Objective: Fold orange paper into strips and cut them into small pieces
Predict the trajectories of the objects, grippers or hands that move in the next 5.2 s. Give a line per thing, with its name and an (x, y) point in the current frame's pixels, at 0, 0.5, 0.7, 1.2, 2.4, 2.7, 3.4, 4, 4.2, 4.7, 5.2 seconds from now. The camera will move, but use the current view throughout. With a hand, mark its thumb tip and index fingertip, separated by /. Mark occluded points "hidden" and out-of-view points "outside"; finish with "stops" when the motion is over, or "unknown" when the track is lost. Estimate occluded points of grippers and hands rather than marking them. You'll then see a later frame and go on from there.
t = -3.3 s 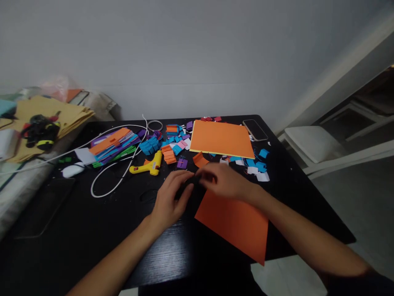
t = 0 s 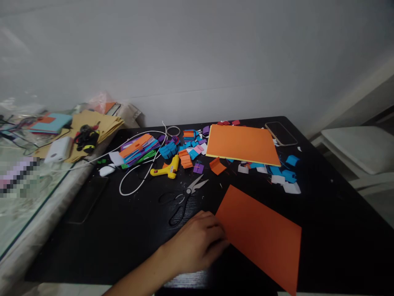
orange paper sheet: (262, 234) (262, 234) (262, 234) (255, 232) (210, 166) (208, 174) (203, 180) (202, 183) (203, 183) (206, 189) (205, 195)
left hand: (228, 244)/(230, 245) (227, 241)/(228, 241) (227, 244)/(231, 238) (219, 229)/(222, 216) (191, 145)/(201, 138) (210, 157)/(211, 147) (220, 169)/(209, 158) (216, 163)/(207, 159) (217, 163)/(206, 160) (210, 165)/(205, 168) (211, 175)/(204, 175)

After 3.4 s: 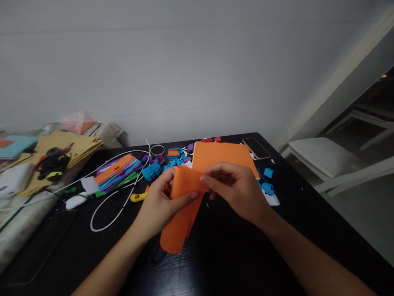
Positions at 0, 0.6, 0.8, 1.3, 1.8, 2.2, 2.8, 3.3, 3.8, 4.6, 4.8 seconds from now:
orange paper sheet: (183, 210) (181, 214) (182, 214) (181, 224) (180, 231) (179, 231) (179, 234) (179, 235) (179, 237) (186, 227) (188, 227)
left hand: (202, 193)/(192, 180) (198, 187)/(190, 182) (198, 187)/(189, 182) (192, 190)/(188, 192) (194, 200)/(187, 200) (197, 201)/(189, 199) (198, 203)/(191, 202) (199, 202)/(191, 202) (198, 199)/(191, 201) (188, 185)/(184, 191) (186, 185)/(184, 191)
right hand: (197, 180)/(203, 180) (198, 181)/(197, 175) (198, 181)/(198, 176) (196, 197)/(193, 182) (196, 205)/(195, 194) (195, 206)/(194, 195) (195, 210)/(194, 197) (196, 208)/(195, 197) (195, 206)/(194, 195) (197, 189)/(198, 194) (195, 192)/(198, 192)

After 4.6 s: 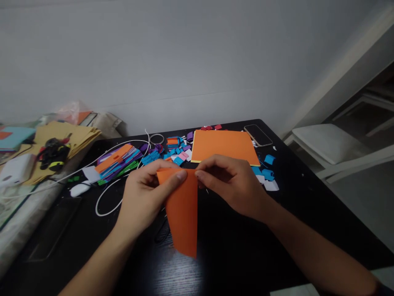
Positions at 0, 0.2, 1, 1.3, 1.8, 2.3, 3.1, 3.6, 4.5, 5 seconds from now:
orange paper sheet: (182, 210) (184, 209) (210, 214) (209, 211) (206, 207) (205, 206) (205, 203) (206, 204) (203, 187) (198, 199)
left hand: (185, 170)/(182, 177) (183, 170)/(181, 176) (186, 176)/(186, 168) (185, 176)/(186, 168) (186, 176)/(188, 170) (187, 174)/(186, 167) (186, 173)/(184, 164) (186, 171)/(183, 164) (184, 163)/(183, 166) (185, 163)/(184, 171)
right hand: (194, 174)/(196, 179) (192, 176)/(195, 177) (195, 173)/(195, 172) (196, 173)/(194, 168) (194, 176)/(194, 165) (194, 173)/(193, 173) (196, 169)/(197, 170) (196, 168)/(197, 168) (203, 158)/(204, 158) (201, 159)/(205, 159)

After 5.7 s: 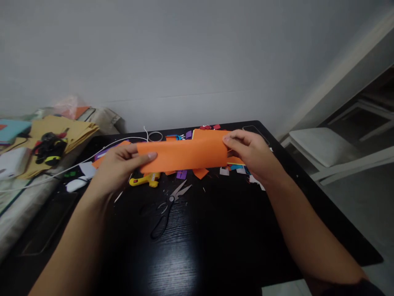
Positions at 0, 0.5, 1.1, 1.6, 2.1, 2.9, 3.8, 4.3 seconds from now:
orange paper sheet: (183, 155) (191, 199) (181, 204) (181, 206) (183, 206) (186, 190) (199, 221) (203, 210)
right hand: (222, 141)/(223, 147) (185, 177)/(185, 167) (194, 167)/(191, 161) (198, 166)/(194, 160) (196, 167)/(193, 162) (194, 167)/(196, 158) (185, 184)/(191, 189) (214, 199)/(217, 203)

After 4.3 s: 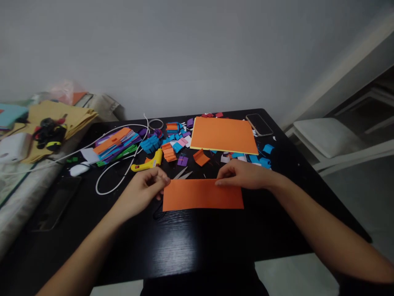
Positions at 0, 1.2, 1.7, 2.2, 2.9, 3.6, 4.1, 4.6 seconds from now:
left hand: (173, 179)/(168, 185) (195, 210)/(200, 202) (195, 213)/(202, 210) (201, 215)/(201, 203) (198, 208)/(199, 199) (196, 210)/(202, 205) (195, 210)/(201, 209) (197, 207)/(198, 198)
right hand: (214, 185)/(217, 189) (215, 209)/(208, 209) (215, 206)/(208, 205) (209, 210)/(206, 198) (211, 201)/(207, 195) (215, 202)/(207, 201) (212, 205)/(202, 201) (212, 206)/(199, 196)

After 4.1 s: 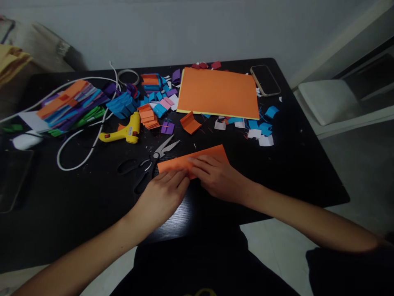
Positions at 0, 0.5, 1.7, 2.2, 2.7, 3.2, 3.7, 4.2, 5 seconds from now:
orange paper sheet: (192, 164) (191, 165) (192, 176) (197, 189) (186, 175) (191, 167) (194, 167) stops
left hand: (182, 182)/(188, 181) (184, 179)/(185, 169) (171, 165)/(173, 161) (175, 168)/(175, 172) (161, 158)/(160, 165) (183, 177)/(190, 165) (187, 181)/(193, 171) (185, 181)/(191, 177) (185, 180)/(191, 179)
right hand: (201, 176)/(191, 172) (201, 176)/(187, 167) (195, 169)/(184, 164) (183, 169)/(184, 173) (217, 159)/(218, 163) (203, 176)/(195, 170) (204, 177)/(196, 176) (203, 178)/(195, 180) (219, 167)/(214, 163)

